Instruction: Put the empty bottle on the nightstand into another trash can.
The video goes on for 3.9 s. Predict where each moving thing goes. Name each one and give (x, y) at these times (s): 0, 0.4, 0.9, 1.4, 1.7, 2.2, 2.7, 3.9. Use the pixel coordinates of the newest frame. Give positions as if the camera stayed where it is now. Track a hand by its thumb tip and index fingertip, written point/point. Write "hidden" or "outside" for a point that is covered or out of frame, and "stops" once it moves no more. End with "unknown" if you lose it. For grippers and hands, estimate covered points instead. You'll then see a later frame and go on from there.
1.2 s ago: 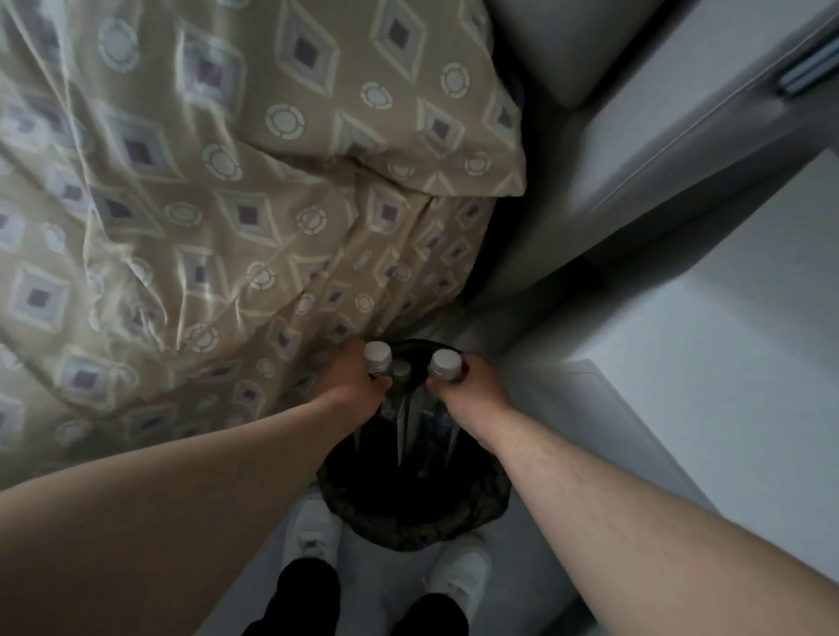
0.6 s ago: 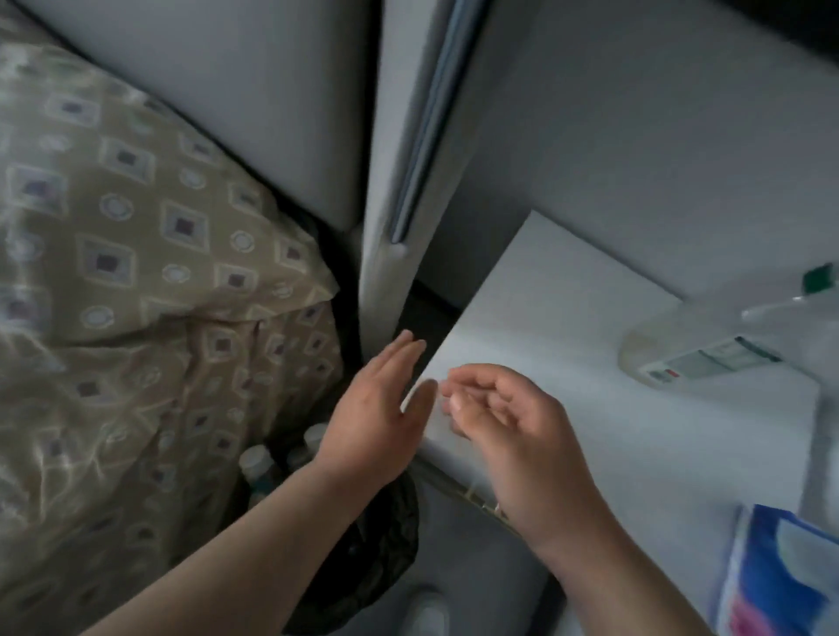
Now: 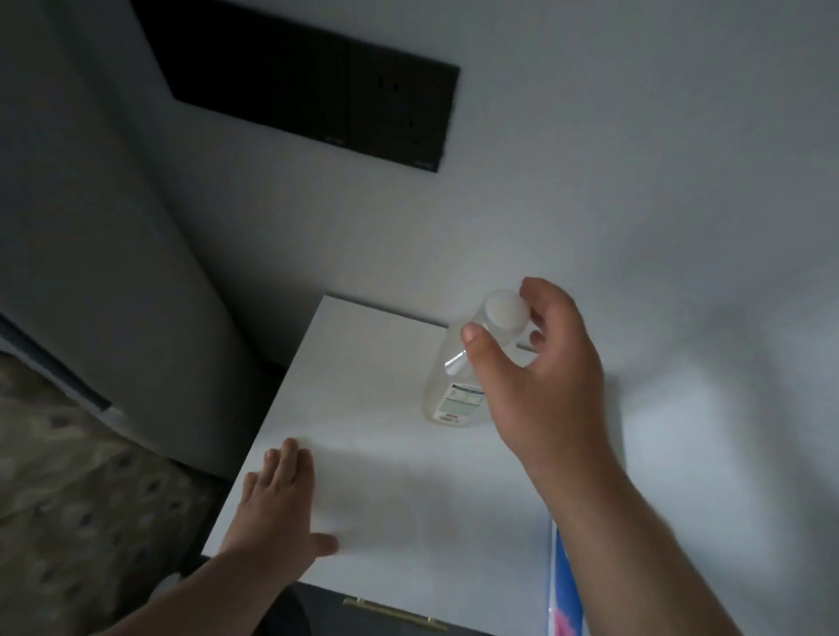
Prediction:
clear plastic bottle with white cap: (468, 365) (464, 366) (2, 593) outside outside outside outside hidden
trash can with black liner: (282, 616) (282, 616) (282, 616) outside outside outside outside outside
clear plastic bottle with white cap: (158, 605) (158, 605) (158, 605) (158, 605) (158, 605) (185, 633) outside hidden
left hand: (344, 523)/(301, 434) (343, 524)/(303, 433) outside/(157, 591) outside outside outside outside unknown
right hand: (468, 323)/(513, 275) (464, 328)/(487, 305) (7, 542)/(95, 432) outside outside/(111, 635) (244, 613)/(246, 608) (240, 611)/(232, 618) unknown

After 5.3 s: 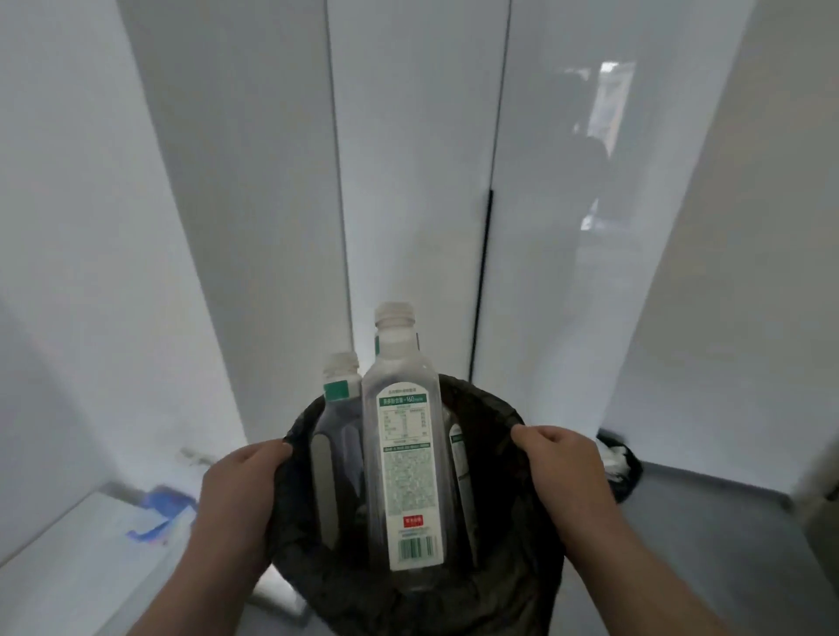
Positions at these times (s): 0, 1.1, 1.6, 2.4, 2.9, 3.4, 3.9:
clear plastic bottle with white cap: (406, 452) outside outside (819, 342) (776, 399) (710, 463) (698, 465)
trash can with black liner: (417, 518) outside outside (825, 363) (782, 409) (714, 470) (700, 473)
plastic bottle with green neck band: (341, 452) (801, 387) outside (782, 332) (744, 386) (687, 450) (677, 454)
clear plastic bottle with white cap: (458, 466) outside outside outside (776, 396) (725, 441) hidden
left hand: (293, 448)/(300, 462) (766, 364)/(789, 366) (831, 351)/outside (757, 328)/(768, 325) (726, 389)/(734, 390) (672, 453)/(670, 456) (662, 456)/(662, 459)
right hand: (514, 430)/(518, 448) outside outside outside (819, 405)/(815, 411) (745, 467)/(740, 466) (733, 474)/(729, 474)

